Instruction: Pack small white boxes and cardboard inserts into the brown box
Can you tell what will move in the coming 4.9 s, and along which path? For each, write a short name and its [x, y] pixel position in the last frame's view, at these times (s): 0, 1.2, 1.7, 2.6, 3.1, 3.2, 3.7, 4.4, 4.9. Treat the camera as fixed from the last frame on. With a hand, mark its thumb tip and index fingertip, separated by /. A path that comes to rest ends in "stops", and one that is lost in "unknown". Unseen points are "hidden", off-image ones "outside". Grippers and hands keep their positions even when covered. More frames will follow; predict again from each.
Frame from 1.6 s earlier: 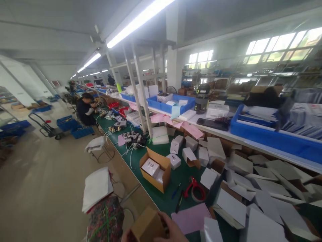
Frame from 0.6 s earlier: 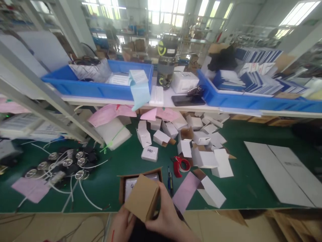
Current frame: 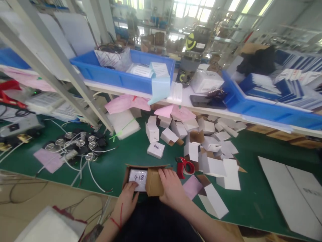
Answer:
small closed brown cardboard box: [155, 182] [156, 180] [198, 189] [190, 202] [177, 200] [176, 199] [165, 204] [162, 204] [162, 203]
wrapped white box marked 418: [138, 179] [138, 179] [144, 180] [144, 179] [138, 178] [136, 178] [130, 178] [133, 181] [137, 179]
left hand: [136, 191]/[140, 187] [140, 180]/[145, 177] [137, 180]/[140, 174] [150, 188]/[142, 172] unknown
right hand: [164, 194]/[158, 171] [162, 194]/[162, 168] [197, 198]/[208, 180] [194, 215]/[192, 189] [183, 217]/[175, 186] [181, 217]/[171, 187] [172, 216]/[160, 190] [171, 216]/[157, 194] [175, 213]/[163, 189]

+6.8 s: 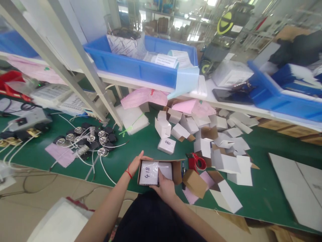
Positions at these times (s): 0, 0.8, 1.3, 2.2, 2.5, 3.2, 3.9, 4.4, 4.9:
left hand: [145, 150]/[153, 160] [137, 188]/[137, 186] [152, 187]/[150, 186] [151, 179]/[150, 183] [152, 183]/[149, 185] [147, 188]/[148, 188] [141, 164]/[141, 169] [142, 177]/[141, 166] [141, 175]/[135, 169]
right hand: [152, 185]/[158, 167] [164, 170]/[162, 161] [159, 165]/[146, 164] [160, 165]/[146, 162] [160, 164]/[148, 162] [166, 159]/[162, 155] [195, 184]/[201, 169] unknown

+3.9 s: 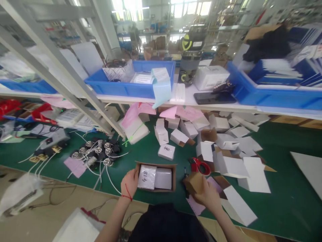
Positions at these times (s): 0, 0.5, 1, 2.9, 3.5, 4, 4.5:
small closed brown cardboard box: [195, 186] hidden hidden [202, 188] [157, 179] [153, 179] [155, 181]
open brown cardboard carton: [156, 178] [150, 177] [155, 180] [154, 178] [156, 179] stops
left hand: [137, 171]/[137, 175] [138, 183]/[137, 172] [136, 181]/[132, 176] [145, 181]/[142, 176] [143, 181]/[139, 172] stops

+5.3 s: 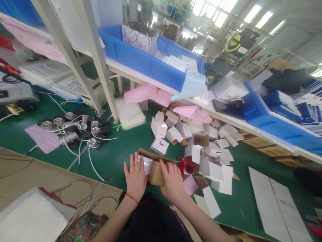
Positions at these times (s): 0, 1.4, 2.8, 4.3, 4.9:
small closed brown cardboard box: [157, 173] [157, 171] [174, 173] [172, 164] [177, 161]
open brown cardboard carton: [152, 169] [152, 169] [152, 169] [151, 162] [156, 167]
wrapped white box marked 418: [144, 165] [145, 164] [155, 163] [158, 170] [164, 169]
left hand: [144, 173]/[142, 157] [145, 174]/[151, 163] [167, 182]/[180, 173] [169, 175]/[174, 166] [174, 146]/[164, 150]
right hand: [167, 185]/[162, 160] [164, 181]/[160, 160] [178, 195]/[184, 181] [176, 168]/[173, 172] [175, 169]/[184, 160]

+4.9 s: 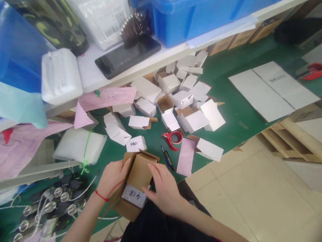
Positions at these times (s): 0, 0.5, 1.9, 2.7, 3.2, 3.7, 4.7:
small closed brown cardboard box: [141, 171] [137, 180] [137, 182] [142, 188] [138, 177] [138, 177] [138, 180]
open brown cardboard carton: [136, 187] [137, 194] [136, 196] [135, 196] [134, 193] [139, 192] [142, 191]
wrapped white box marked 418: [134, 196] [130, 209] [125, 210] [122, 208] [126, 205] [139, 201] [145, 203]
left hand: [129, 159]/[125, 171] [125, 172]/[125, 182] [123, 175]/[125, 183] [123, 175]/[125, 183] [123, 175]/[125, 184] [144, 219]/[153, 213] [144, 218]/[145, 203]
right hand: [145, 182]/[148, 162] [139, 199]/[136, 160] [133, 176]/[138, 176] [148, 207]/[139, 173] [145, 192]/[136, 164] [142, 192]/[135, 164] [145, 191]/[132, 169]

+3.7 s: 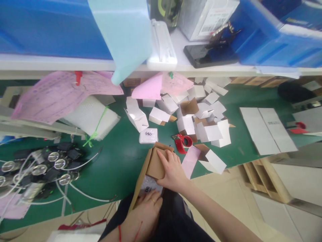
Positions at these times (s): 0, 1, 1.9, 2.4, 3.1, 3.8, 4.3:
wrapped white box marked 418: [150, 188] [151, 191] [143, 187] [143, 187] [143, 187] [143, 187] [144, 185]
left hand: [154, 205]/[160, 203] [147, 206]/[149, 192] [150, 191]/[157, 175] [153, 191]/[161, 173] [162, 174]/[163, 154] [158, 171]/[162, 158] [160, 188]/[165, 171]
right hand: [158, 179]/[158, 151] [159, 179]/[154, 155] [164, 184]/[159, 172] [168, 182]/[162, 172] [167, 168]/[164, 158] [165, 170]/[161, 160] [167, 177]/[165, 167]

